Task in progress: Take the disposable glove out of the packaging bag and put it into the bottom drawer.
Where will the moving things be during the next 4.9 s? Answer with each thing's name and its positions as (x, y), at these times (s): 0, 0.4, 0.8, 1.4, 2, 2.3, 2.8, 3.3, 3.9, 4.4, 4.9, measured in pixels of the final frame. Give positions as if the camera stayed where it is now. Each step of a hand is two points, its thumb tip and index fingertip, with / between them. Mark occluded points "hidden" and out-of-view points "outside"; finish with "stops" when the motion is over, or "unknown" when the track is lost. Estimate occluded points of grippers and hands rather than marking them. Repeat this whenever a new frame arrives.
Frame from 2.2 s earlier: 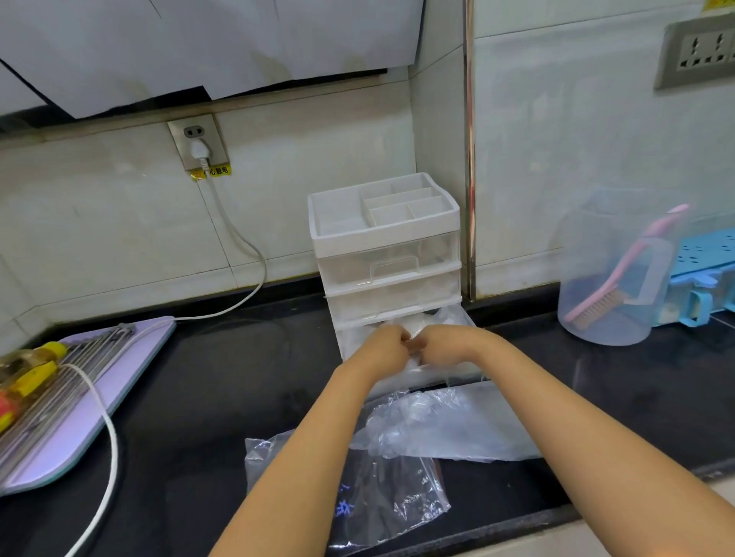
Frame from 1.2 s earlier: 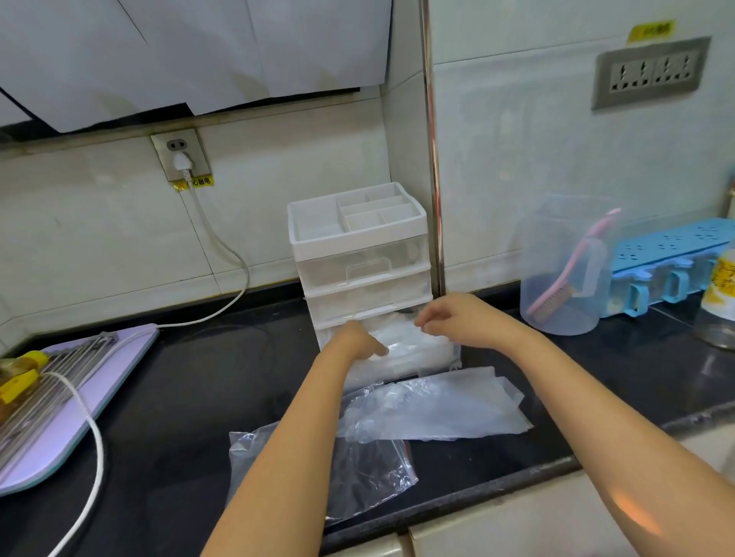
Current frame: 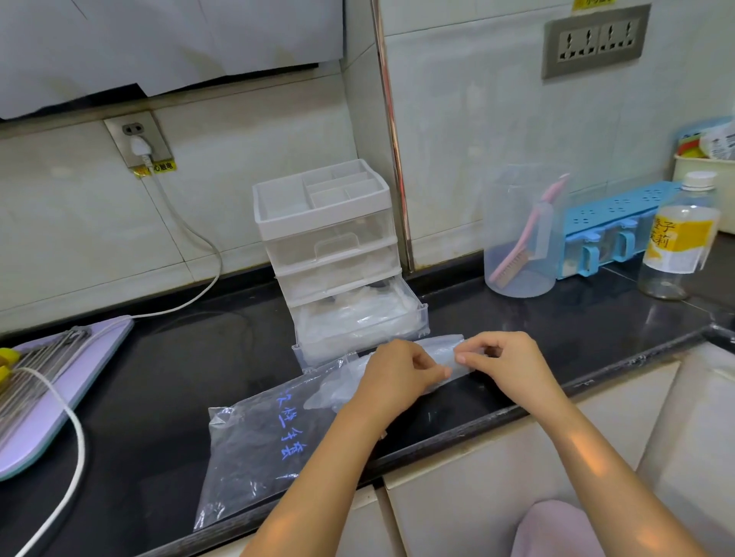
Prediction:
translucent disposable glove: (431, 357) (429, 361) (436, 359) (422, 357) (438, 351) (426, 355) (323, 257) (359, 267) (333, 241) (360, 306) (355, 309)
left hand: (447, 365)/(437, 373) (431, 354)/(429, 358) (437, 348)/(436, 352) (419, 334)/(418, 345) (443, 358)/(444, 364) (418, 334)/(423, 342) (266, 203)/(278, 205) (366, 244)/(359, 241) (287, 269)/(298, 263) (324, 332)/(329, 335) (354, 309)/(358, 303)
right hand: (457, 356)/(453, 351) (470, 344)/(453, 327) (472, 349)/(450, 320) (471, 347)/(452, 317) (469, 353)/(447, 328) (470, 352)/(447, 328) (439, 335)/(444, 362) (353, 254)/(345, 240) (375, 246)/(371, 242) (395, 268)/(378, 283) (368, 317)/(369, 323)

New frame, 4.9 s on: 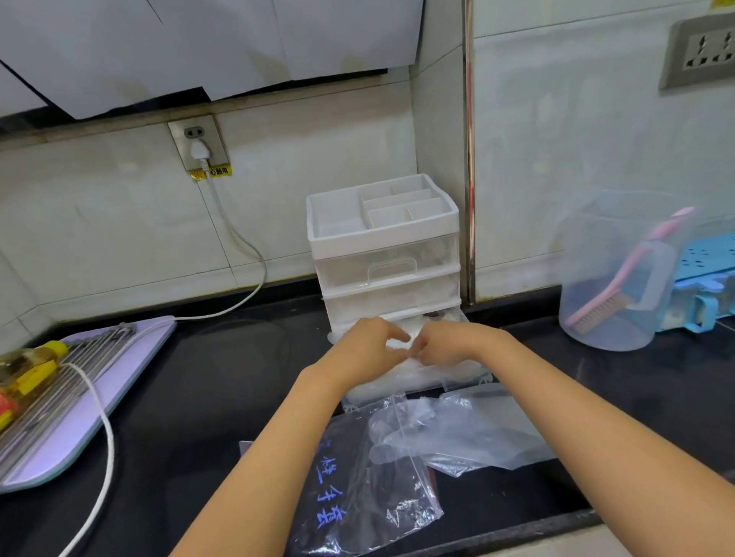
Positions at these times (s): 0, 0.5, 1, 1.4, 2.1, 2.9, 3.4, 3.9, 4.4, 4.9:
translucent disposable glove: hidden hidden hidden hidden (472, 415) (494, 353) (439, 328) (407, 284) (419, 339) (411, 343)
left hand: (408, 346)/(412, 337) (395, 363)/(409, 353) (415, 368)/(397, 332) (416, 369)/(393, 341) (504, 454)/(489, 438) (490, 347)/(468, 334) (383, 299)/(382, 316) (366, 294)/(377, 280) (372, 359)/(391, 356) (410, 329)/(405, 349)
right hand: (421, 354)/(419, 359) (425, 361)/(421, 354) (430, 348)/(429, 342) (435, 336)/(420, 327) (502, 424)/(494, 390) (507, 335)/(494, 335) (474, 293)/(478, 284) (447, 270)/(440, 265) (468, 296)/(437, 307) (415, 360)/(405, 360)

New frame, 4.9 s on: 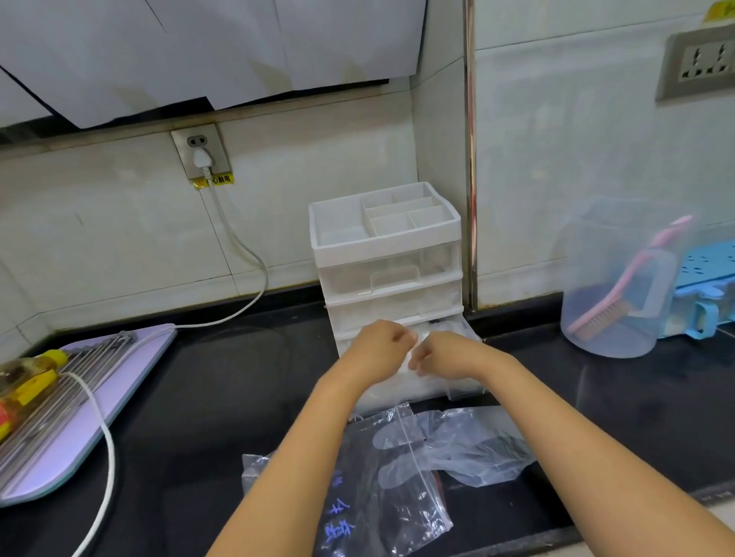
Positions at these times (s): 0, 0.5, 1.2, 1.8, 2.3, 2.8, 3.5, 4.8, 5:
translucent disposable glove: (471, 444) (471, 444) (471, 444) (478, 439) (483, 443) (465, 422) (462, 380) (420, 353) (415, 361)
left hand: (414, 336)/(408, 356) (398, 384)/(387, 369) (410, 378)/(397, 364) (457, 428)/(451, 402) (467, 472)/(462, 453) (437, 379)/(441, 401) (395, 353)/(411, 356) (417, 357)/(411, 332) (415, 380)/(406, 348)
right hand: (418, 367)/(408, 367) (432, 356)/(417, 351) (442, 327)/(427, 329) (498, 485)/(486, 430) (497, 471)/(493, 455) (512, 430)/(507, 426) (473, 345)/(477, 343) (435, 363)/(426, 369) (405, 340)/(421, 364)

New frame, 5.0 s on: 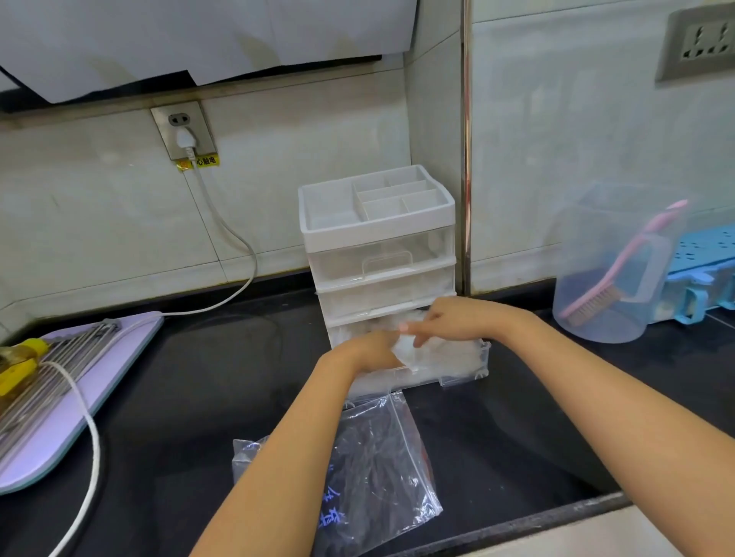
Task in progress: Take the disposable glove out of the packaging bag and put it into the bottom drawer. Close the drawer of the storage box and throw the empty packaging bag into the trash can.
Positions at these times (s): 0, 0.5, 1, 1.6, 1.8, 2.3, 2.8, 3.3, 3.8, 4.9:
clear plastic bottom drawer: (413, 363) (413, 363) (413, 363) (409, 356) (409, 353) (410, 353) (403, 347) (400, 335) (400, 329) (393, 328)
left hand: (408, 367)/(399, 336) (389, 358)/(384, 345) (386, 376)/(381, 336) (366, 338)/(347, 307) (367, 389)/(352, 358) (362, 388)/(348, 371) (356, 369)/(333, 316) (367, 351)/(346, 331) (378, 355)/(353, 339) (345, 328)/(331, 321)
right hand: (397, 327)/(414, 352) (418, 354)/(404, 326) (424, 347)/(416, 328) (452, 364)/(469, 309) (457, 371)/(465, 329) (460, 363)/(466, 339) (446, 343)/(467, 344) (438, 321)/(462, 331) (438, 322)/(460, 329) (434, 314)/(464, 336)

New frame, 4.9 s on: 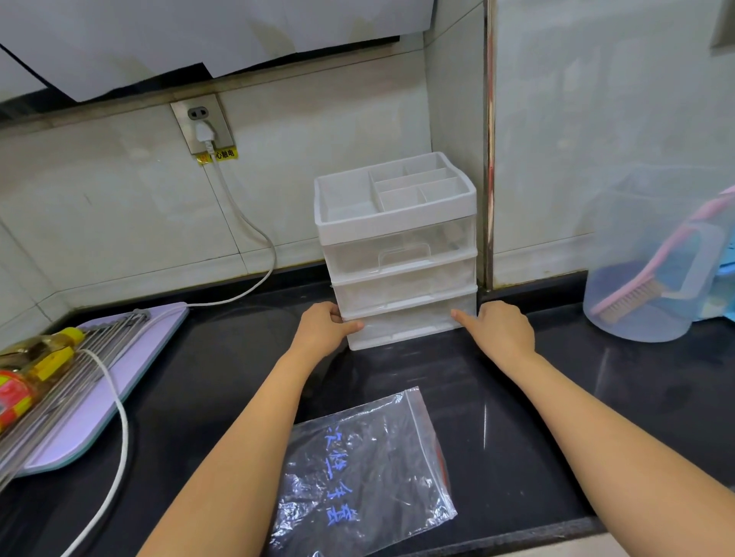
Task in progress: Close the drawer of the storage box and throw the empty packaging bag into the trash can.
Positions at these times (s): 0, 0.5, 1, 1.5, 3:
clear packaging bag with blue writing: (356, 473) (356, 473) (348, 488) (493, 482) outside
left hand: (362, 322)/(347, 314) (374, 390)/(359, 353) outside/(309, 450) (439, 520)/(435, 550) outside
right hand: (454, 308)/(485, 332) (448, 333)/(470, 354) outside/(381, 458) (523, 440)/(530, 445) outside

